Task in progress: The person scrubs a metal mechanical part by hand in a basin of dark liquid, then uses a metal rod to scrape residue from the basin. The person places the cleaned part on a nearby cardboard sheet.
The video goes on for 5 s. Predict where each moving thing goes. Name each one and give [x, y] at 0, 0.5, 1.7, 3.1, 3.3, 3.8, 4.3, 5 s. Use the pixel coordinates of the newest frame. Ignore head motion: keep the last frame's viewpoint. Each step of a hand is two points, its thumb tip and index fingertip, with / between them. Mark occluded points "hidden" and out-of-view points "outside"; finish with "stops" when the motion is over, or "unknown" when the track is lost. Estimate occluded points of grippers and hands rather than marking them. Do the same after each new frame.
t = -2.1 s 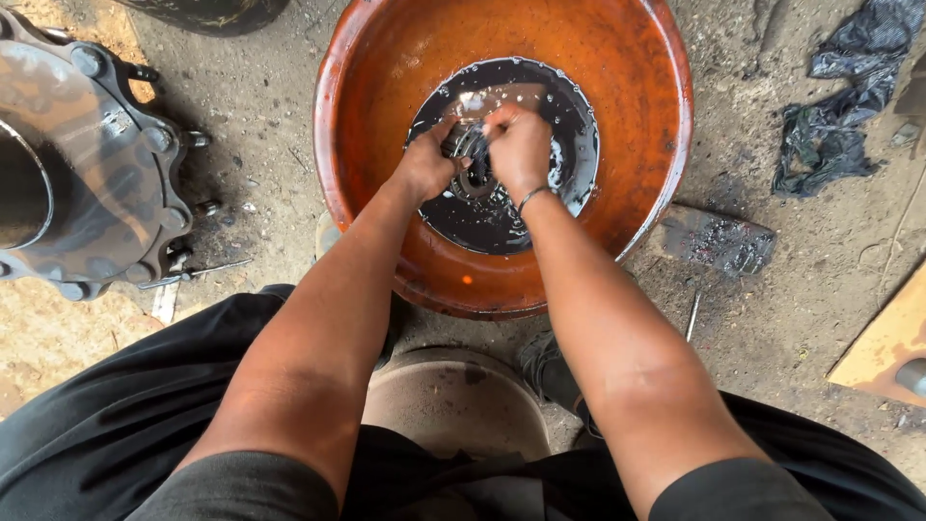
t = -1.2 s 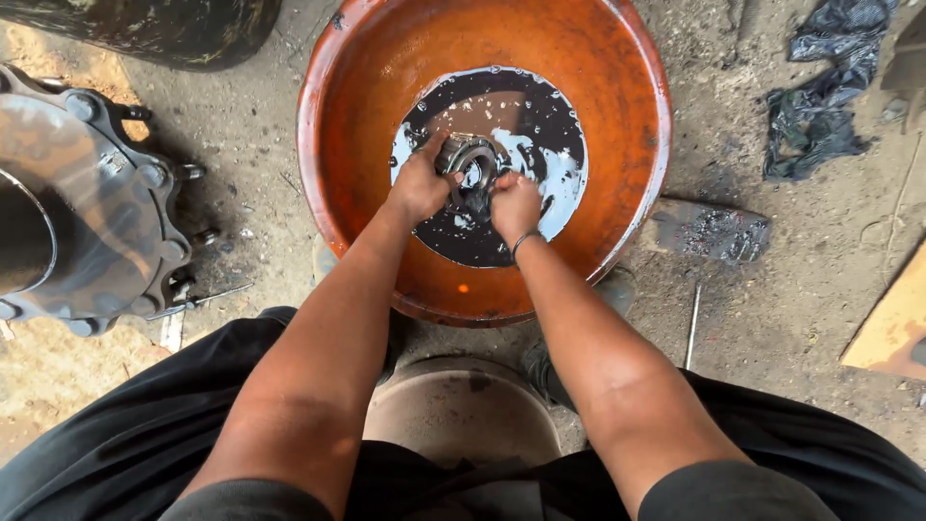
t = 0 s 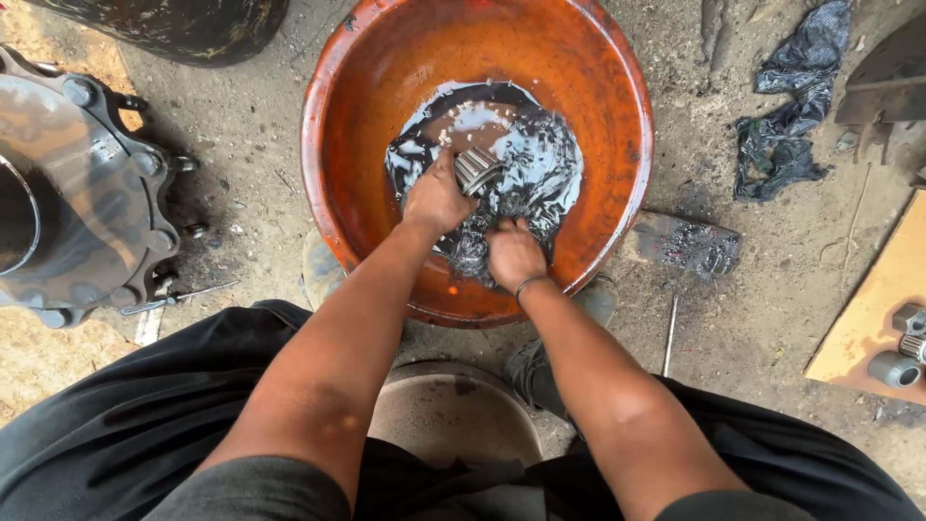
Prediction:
tapered roller bearing: [476, 169] [486, 174] [561, 191] [473, 208] [476, 208] [460, 206] [468, 215] [476, 192]
black scrubbing rag: [477, 246] hidden hidden [545, 193] [545, 187] hidden hidden [550, 187]
left hand: [474, 205]/[443, 144] [498, 190]/[473, 163] [537, 202]/[529, 158] [477, 219]/[435, 187] [480, 219]/[452, 204] [476, 219]/[465, 195] [473, 240]/[470, 215] [487, 226]/[473, 206]
right hand: [494, 240]/[494, 241] [497, 176]/[503, 159] [648, 172]/[597, 165] [524, 228]/[527, 207] [520, 239]/[526, 210] [477, 211]/[468, 189] [485, 209]/[484, 195] [523, 226]/[524, 202]

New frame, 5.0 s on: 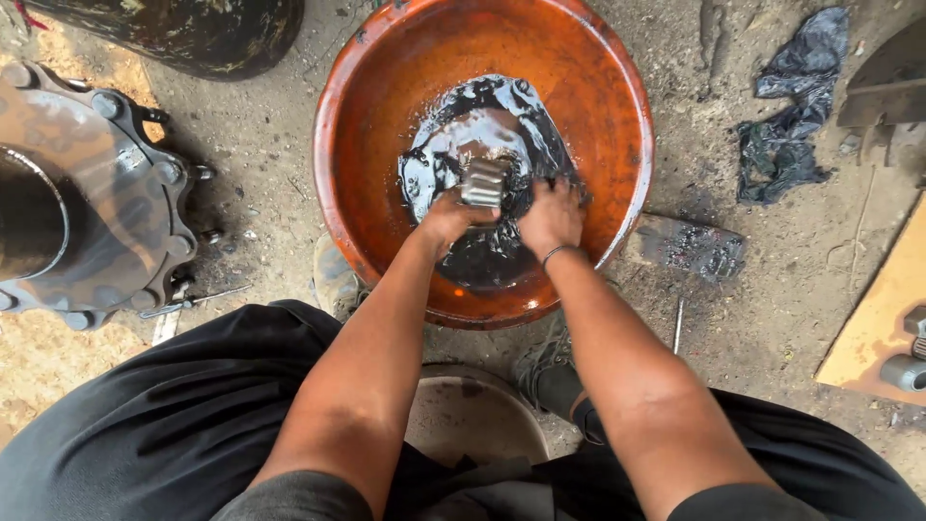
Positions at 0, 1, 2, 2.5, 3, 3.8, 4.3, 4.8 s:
tapered roller bearing: [483, 185] [472, 196] [484, 191] [483, 196] [476, 207] [483, 193] [488, 210] [467, 207]
black scrubbing rag: [557, 181] hidden hidden [516, 226] hidden hidden [508, 240] [565, 192]
left hand: [495, 218]/[481, 199] [484, 220]/[459, 190] [495, 229]/[479, 201] [501, 216]/[471, 194] [490, 199]/[464, 195] [491, 212]/[478, 194] [495, 225]/[488, 213] [475, 199]/[450, 197]
right hand: [530, 220]/[531, 196] [482, 199]/[483, 175] [497, 185]/[496, 172] [524, 230]/[527, 212] [524, 211]/[522, 200] [498, 188]/[502, 175] [517, 245]/[512, 228] [522, 232]/[534, 201]

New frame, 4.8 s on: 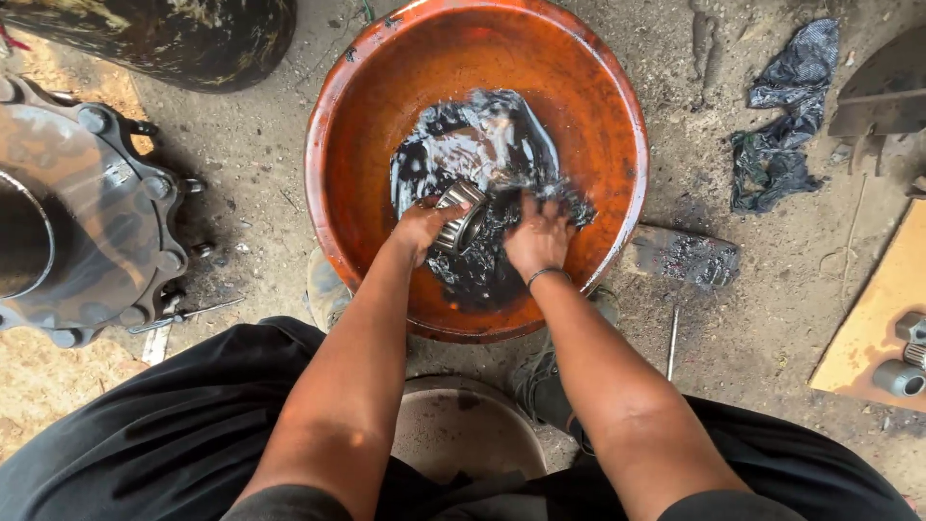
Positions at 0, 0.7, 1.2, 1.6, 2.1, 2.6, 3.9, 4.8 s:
tapered roller bearing: [459, 216] [458, 217] [466, 216] [457, 243] [468, 218] [471, 224] [482, 205] [461, 216]
black scrubbing rag: [557, 200] hidden hidden hidden hidden hidden [503, 238] [527, 218]
left hand: [466, 208]/[441, 205] [474, 237]/[475, 209] [479, 241]/[481, 212] [476, 217]/[453, 231] [485, 220]/[445, 209] [483, 233]/[465, 216] [493, 226]/[478, 205] [463, 184]/[457, 194]
right hand: [514, 239]/[525, 209] [477, 213]/[470, 188] [486, 208]/[479, 182] [508, 242]/[505, 224] [522, 240]/[520, 226] [510, 203]/[511, 202] [516, 248]/[510, 236] [519, 239]/[510, 227]

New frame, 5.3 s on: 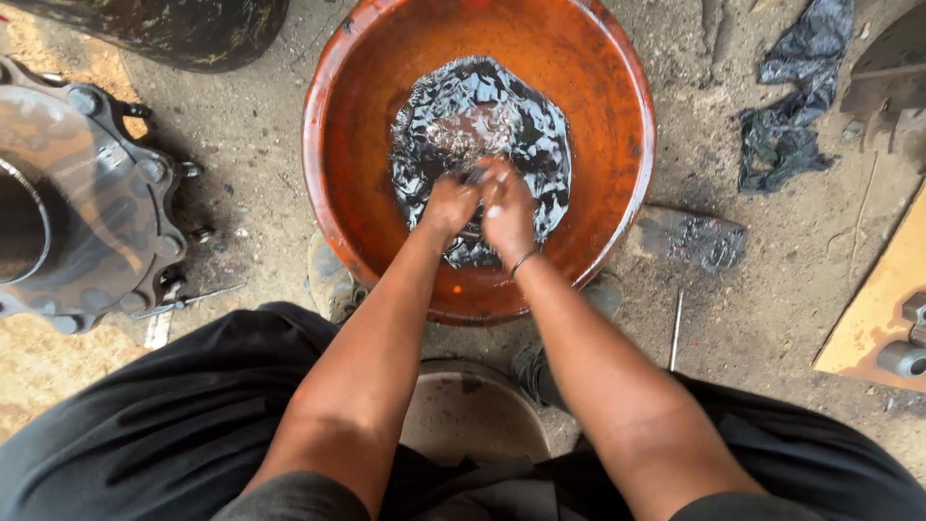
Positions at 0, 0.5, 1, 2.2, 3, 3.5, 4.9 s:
tapered roller bearing: [472, 182] [524, 170] [496, 176] [469, 158] [515, 161] [548, 196] [534, 203]
black scrubbing rag: [526, 212] [520, 230] [522, 206] [480, 171] [539, 192] [562, 183] [497, 300]
left hand: [478, 185]/[478, 182] [492, 135]/[508, 137] [434, 118]/[474, 137] [454, 136]/[467, 137] [518, 145]/[524, 148] [532, 147]/[548, 149] [514, 90]/[558, 120]
right hand: [491, 177]/[483, 164] [549, 190]/[520, 171] [510, 223]/[533, 217] [458, 180]/[482, 159] [520, 174]/[558, 156] [576, 158]/[543, 160] [513, 263]/[558, 165]

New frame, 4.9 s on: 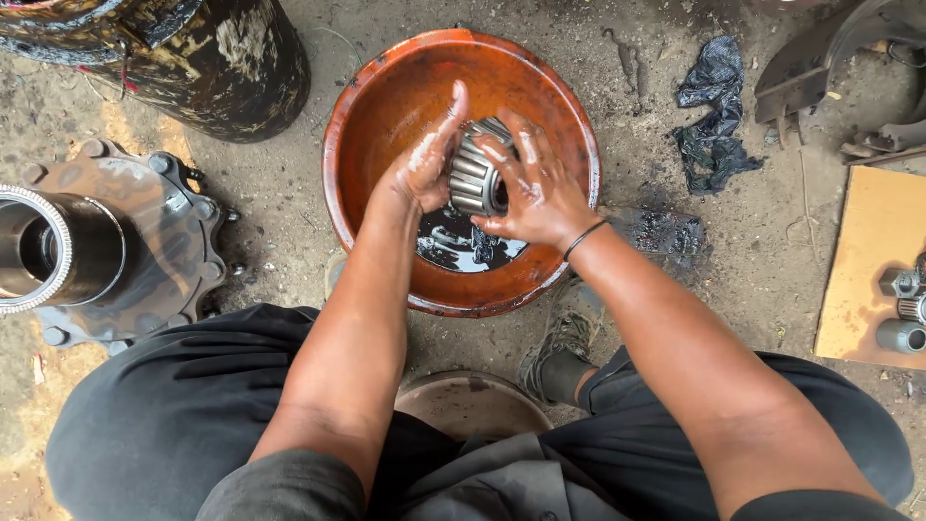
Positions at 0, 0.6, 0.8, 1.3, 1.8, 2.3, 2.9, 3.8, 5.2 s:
tapered roller bearing: [480, 169] [487, 174] [490, 174] [493, 177] [487, 173] [499, 170] [576, 126] [584, 126] [483, 156]
left hand: [451, 94]/[488, 121] [465, 114]/[499, 136] [471, 114]/[505, 143] [477, 118]/[506, 145] [474, 118]/[500, 147] [489, 122]/[501, 149] [623, 152]/[606, 99] [679, 204]/[629, 124] [474, 148]/[463, 133]
right hand: [477, 222]/[484, 132] [482, 217]/[524, 134] [497, 169]/[502, 149] [480, 215]/[524, 139] [486, 216]/[535, 139] [539, 157]/[519, 175] [647, 73]/[612, 85] [655, 69]/[602, 92] [477, 151]/[480, 166]

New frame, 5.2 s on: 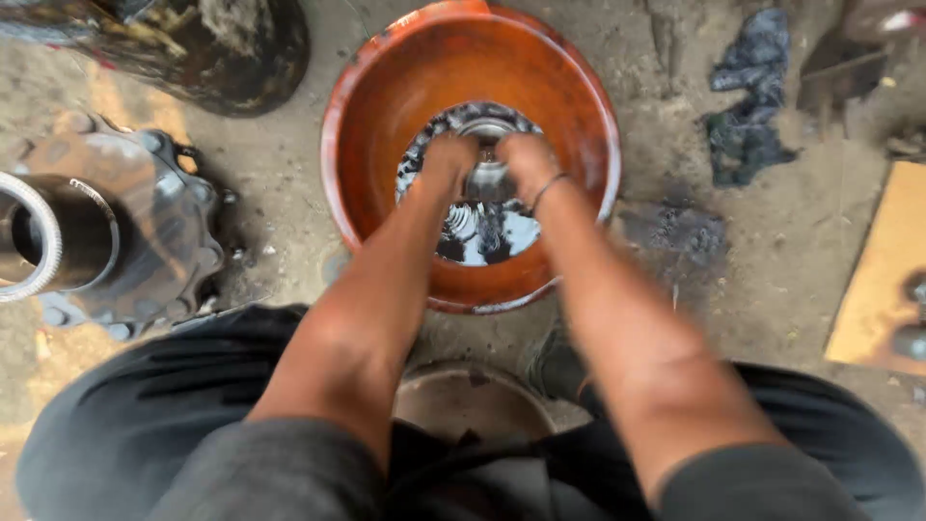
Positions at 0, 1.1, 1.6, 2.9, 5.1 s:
tapered roller bearing: [488, 162] [469, 210] [495, 173] [786, 359] outside
left hand: [479, 151]/[467, 133] [467, 192]/[478, 166] [481, 166]/[465, 133] [496, 235]/[489, 241] [474, 202]/[463, 199]
right hand: [481, 161]/[484, 174] [484, 203]/[492, 173] [507, 161]/[518, 133] [798, 364]/[781, 368] [532, 207]/[539, 193]

